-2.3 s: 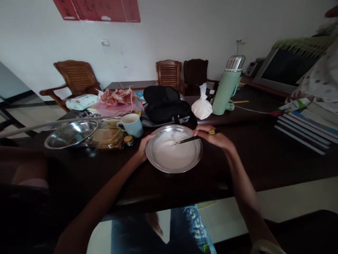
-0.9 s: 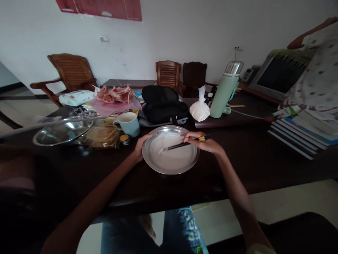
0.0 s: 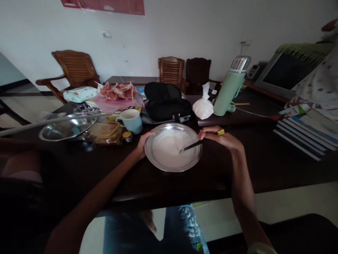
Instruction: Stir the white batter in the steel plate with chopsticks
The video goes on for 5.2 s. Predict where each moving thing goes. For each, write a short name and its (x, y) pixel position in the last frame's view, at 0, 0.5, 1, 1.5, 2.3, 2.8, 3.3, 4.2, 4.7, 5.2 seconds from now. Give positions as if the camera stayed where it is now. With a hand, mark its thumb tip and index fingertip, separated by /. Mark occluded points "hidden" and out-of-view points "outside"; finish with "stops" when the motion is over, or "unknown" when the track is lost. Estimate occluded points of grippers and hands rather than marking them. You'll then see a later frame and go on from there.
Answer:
pair of black chopsticks with gold bands: (201, 142) (187, 142) (203, 140) (189, 140) (205, 139) (186, 145) (203, 136) (186, 145) (201, 135) (191, 146)

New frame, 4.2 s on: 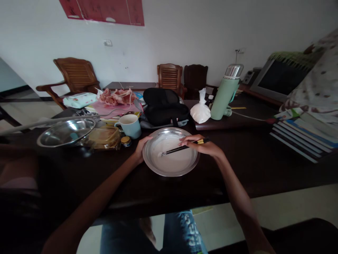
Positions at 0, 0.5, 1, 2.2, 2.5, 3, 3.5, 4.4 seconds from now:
pair of black chopsticks with gold bands: (185, 147) (199, 138) (189, 149) (200, 138) (196, 137) (193, 148) (198, 138) (187, 149)

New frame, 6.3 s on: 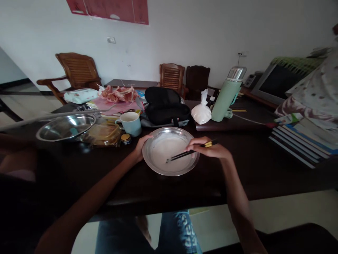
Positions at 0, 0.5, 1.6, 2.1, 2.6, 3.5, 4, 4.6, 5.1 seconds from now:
pair of black chopsticks with gold bands: (192, 152) (200, 141) (188, 151) (201, 143) (187, 148) (189, 152) (199, 143) (196, 141) (183, 146)

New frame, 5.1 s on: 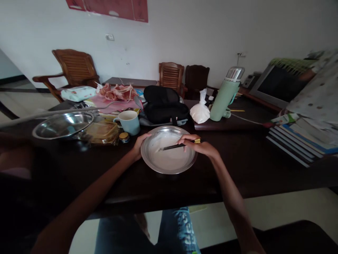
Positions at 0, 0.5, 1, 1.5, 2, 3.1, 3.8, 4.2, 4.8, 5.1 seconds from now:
pair of black chopsticks with gold bands: (181, 145) (200, 141) (187, 143) (194, 148) (194, 138) (195, 147) (196, 146) (189, 150) (198, 147) (201, 144)

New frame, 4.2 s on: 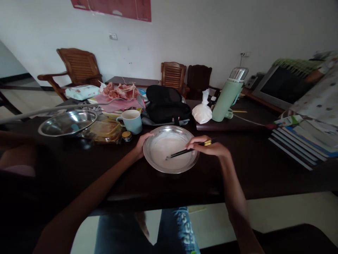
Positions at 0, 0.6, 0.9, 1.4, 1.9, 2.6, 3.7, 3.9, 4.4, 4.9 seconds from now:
pair of black chopsticks with gold bands: (191, 150) (201, 147) (203, 143) (186, 149) (193, 140) (187, 145) (193, 143) (199, 152) (189, 144) (201, 140)

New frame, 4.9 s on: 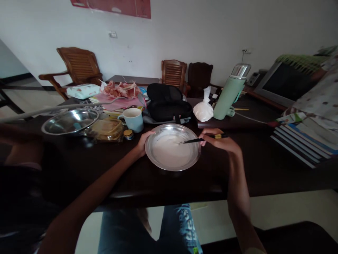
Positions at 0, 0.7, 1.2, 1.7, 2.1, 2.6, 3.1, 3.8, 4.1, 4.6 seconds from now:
pair of black chopsticks with gold bands: (202, 139) (198, 138) (203, 146) (190, 145) (193, 144) (204, 143) (190, 149) (191, 149) (196, 149) (196, 141)
right hand: (197, 138)/(197, 143) (196, 138)/(195, 143) (197, 141)/(196, 146) (194, 142)/(191, 145) (195, 141)/(191, 145) (197, 139)/(195, 144) (194, 144)/(191, 148) (194, 144)/(190, 148) (194, 143)/(193, 147) (194, 141)/(193, 145)

